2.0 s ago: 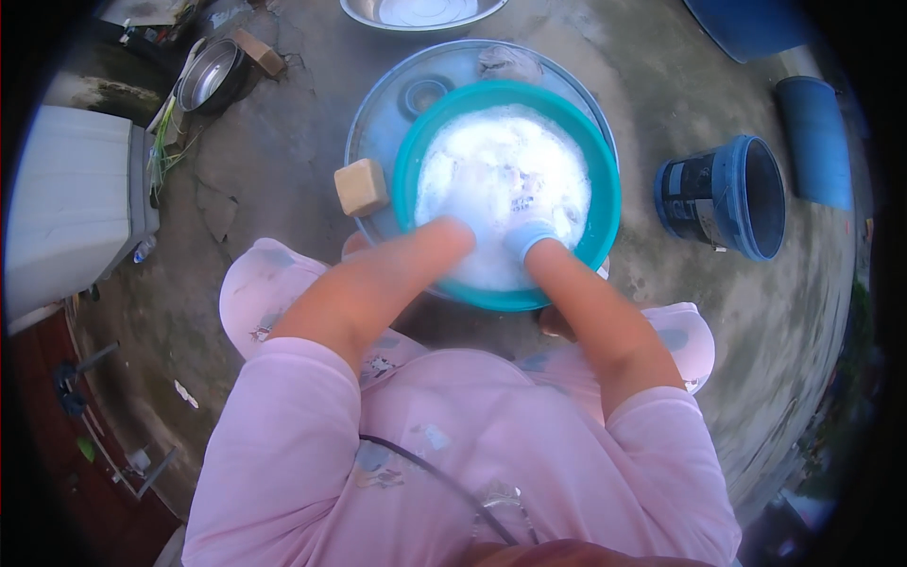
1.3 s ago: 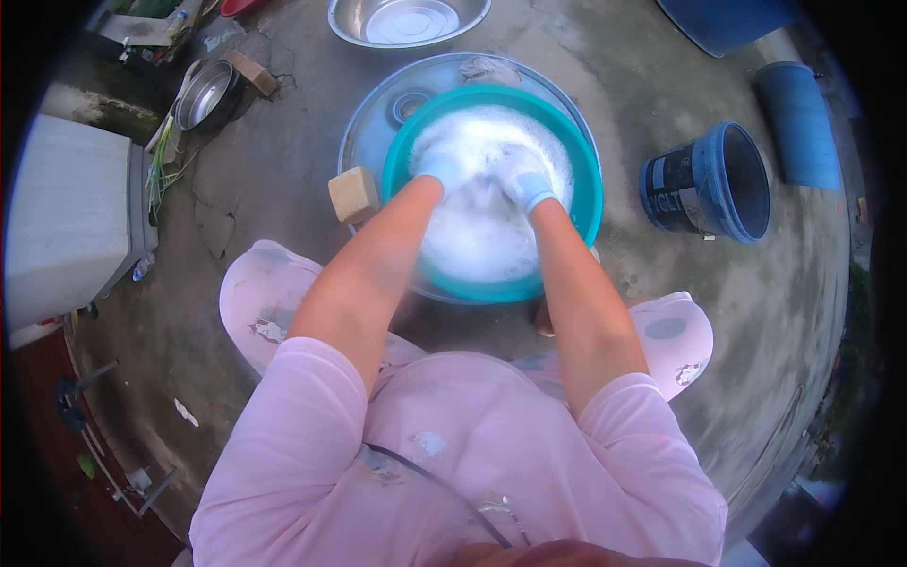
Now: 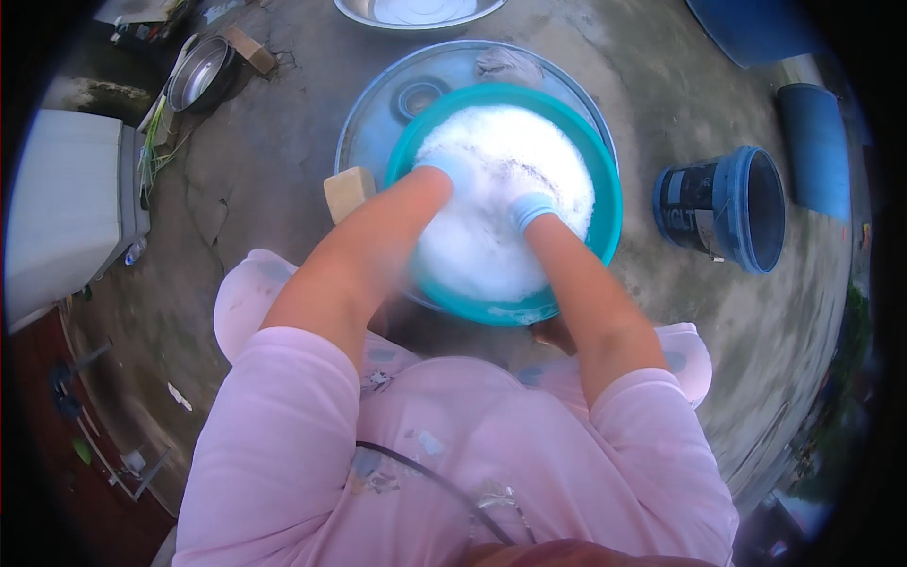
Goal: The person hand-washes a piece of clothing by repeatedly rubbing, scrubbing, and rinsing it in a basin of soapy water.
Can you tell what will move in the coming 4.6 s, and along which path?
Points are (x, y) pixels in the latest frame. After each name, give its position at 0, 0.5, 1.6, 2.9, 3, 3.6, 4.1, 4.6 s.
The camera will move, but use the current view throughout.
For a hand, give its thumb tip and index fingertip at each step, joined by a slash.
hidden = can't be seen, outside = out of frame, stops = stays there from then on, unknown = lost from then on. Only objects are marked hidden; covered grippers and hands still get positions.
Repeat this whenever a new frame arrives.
white printed garment: (496, 181) (499, 165) (508, 182) hidden hidden (517, 177) (520, 160) (522, 175)
left hand: (477, 182)/(473, 162) (489, 161)/(438, 134) (493, 202)/(483, 174) (483, 204)/(473, 167) (496, 195)/(488, 158) (473, 156)/(467, 133) (483, 148)/(479, 143) (478, 124)/(492, 125)
right hand: (484, 187)/(493, 169) (515, 136)/(504, 145) (493, 197)/(504, 156) (476, 241)/(491, 186) (478, 226)/(492, 174) (503, 174)/(498, 161) (582, 132)/(574, 130) (566, 171)/(555, 157)

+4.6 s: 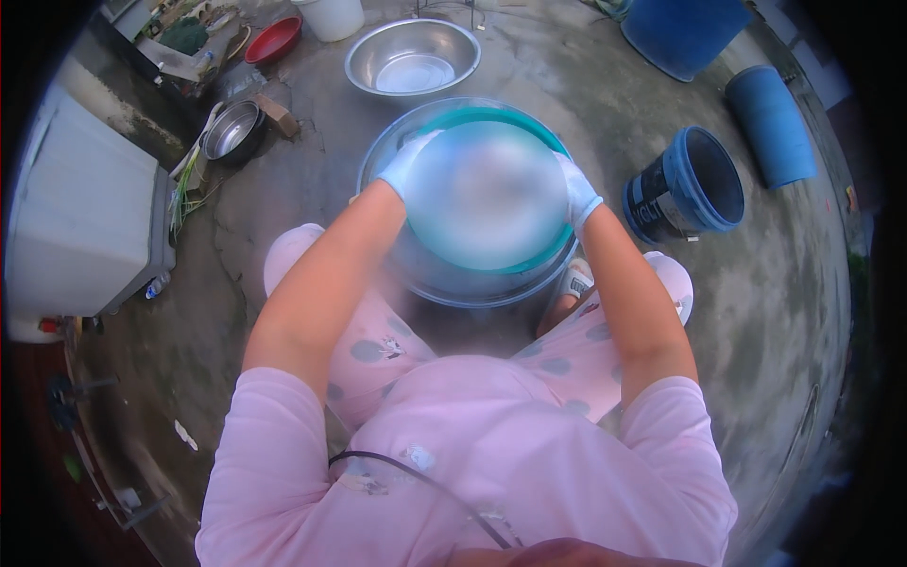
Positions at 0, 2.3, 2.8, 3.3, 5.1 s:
white printed garment: (490, 173) (452, 230) (475, 210) (444, 224) (473, 209)
left hand: (453, 137)/(463, 139) (456, 153)/(471, 152) (455, 152)/(475, 153) (451, 154)/(467, 164) (481, 164)/(491, 162)
right hand: (522, 165)/(513, 160) (450, 158)/(455, 148) (476, 160)/(481, 161) (444, 164)/(450, 155) (478, 148)/(484, 145)

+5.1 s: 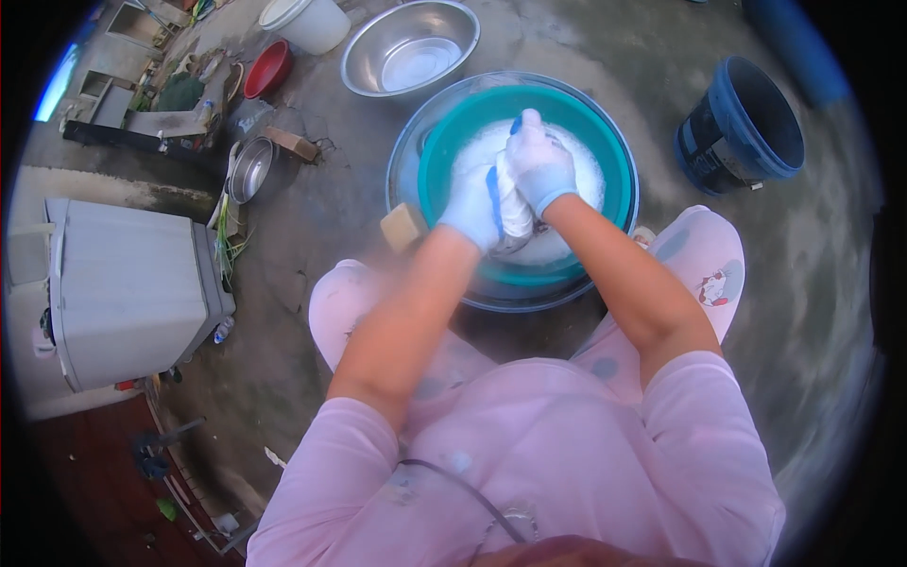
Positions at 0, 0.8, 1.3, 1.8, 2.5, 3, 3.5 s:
white printed garment: (513, 210) (472, 232) (520, 206) (462, 234) (473, 235) (479, 177) (482, 147)
left hand: (510, 157)/(522, 151) (485, 160)/(498, 160) (507, 151)/(534, 142) (474, 159)/(496, 158) (488, 152)/(509, 144) (407, 110)/(418, 93) (425, 106)/(430, 86)
right hand: (502, 140)/(509, 133) (457, 174)/(462, 158) (514, 134)/(522, 125) (441, 176)/(445, 156) (457, 170)/(460, 154) (502, 135)/(494, 129) (537, 91)/(530, 80)

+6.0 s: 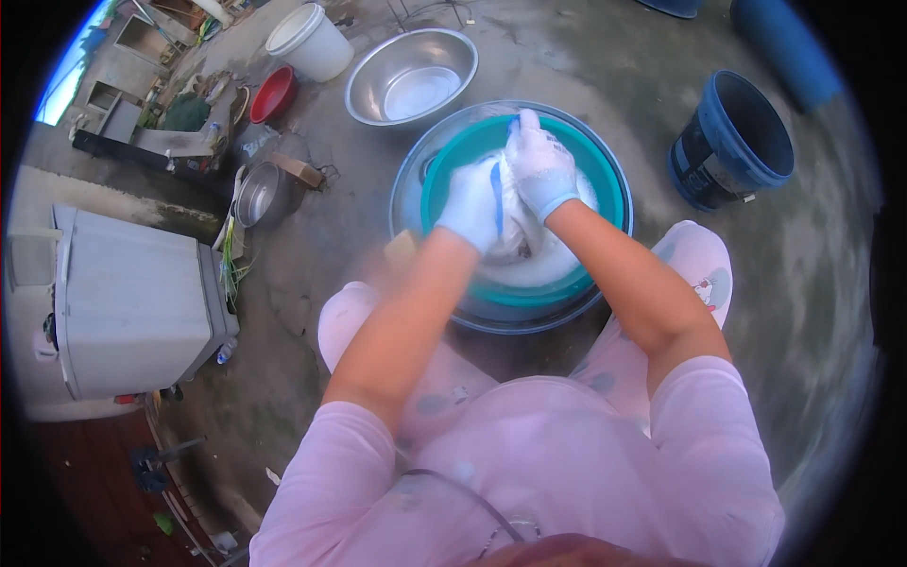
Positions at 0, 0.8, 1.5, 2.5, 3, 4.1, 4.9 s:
white printed garment: (513, 220) (499, 201) (471, 180) (509, 215) (481, 254) (481, 178) (517, 225)
left hand: (486, 154)/(508, 150) (437, 130)/(449, 133) (418, 143)/(426, 105) (517, 176)/(517, 153) (443, 148)/(481, 149) (392, 128)/(418, 123) (488, 140)/(513, 138)
right hand: (502, 144)/(507, 136) (503, 128)/(484, 126) (496, 180)/(486, 147) (490, 145)/(498, 145) (447, 177)/(461, 180) (523, 94)/(510, 94) (496, 137)/(500, 122)

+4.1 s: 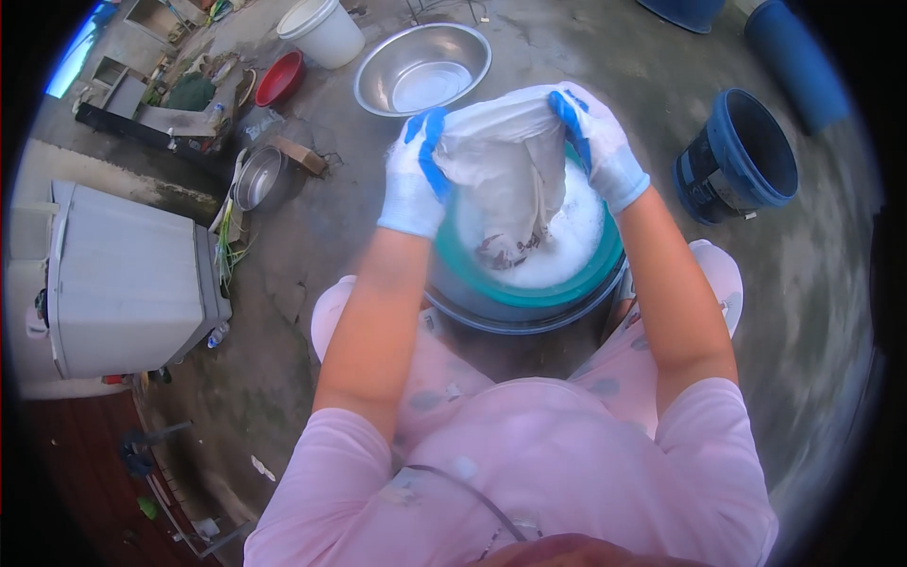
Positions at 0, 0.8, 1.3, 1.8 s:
white printed garment: (505, 173) (533, 223) (491, 258) (540, 216)
left hand: (422, 114)/(447, 113) (512, 138)/(536, 139) (497, 155)/(512, 169) (522, 147)/(549, 146)
right hand: (554, 97)/(541, 95) (522, 135)/(528, 121) (457, 189)/(460, 175) (534, 143)/(547, 132)

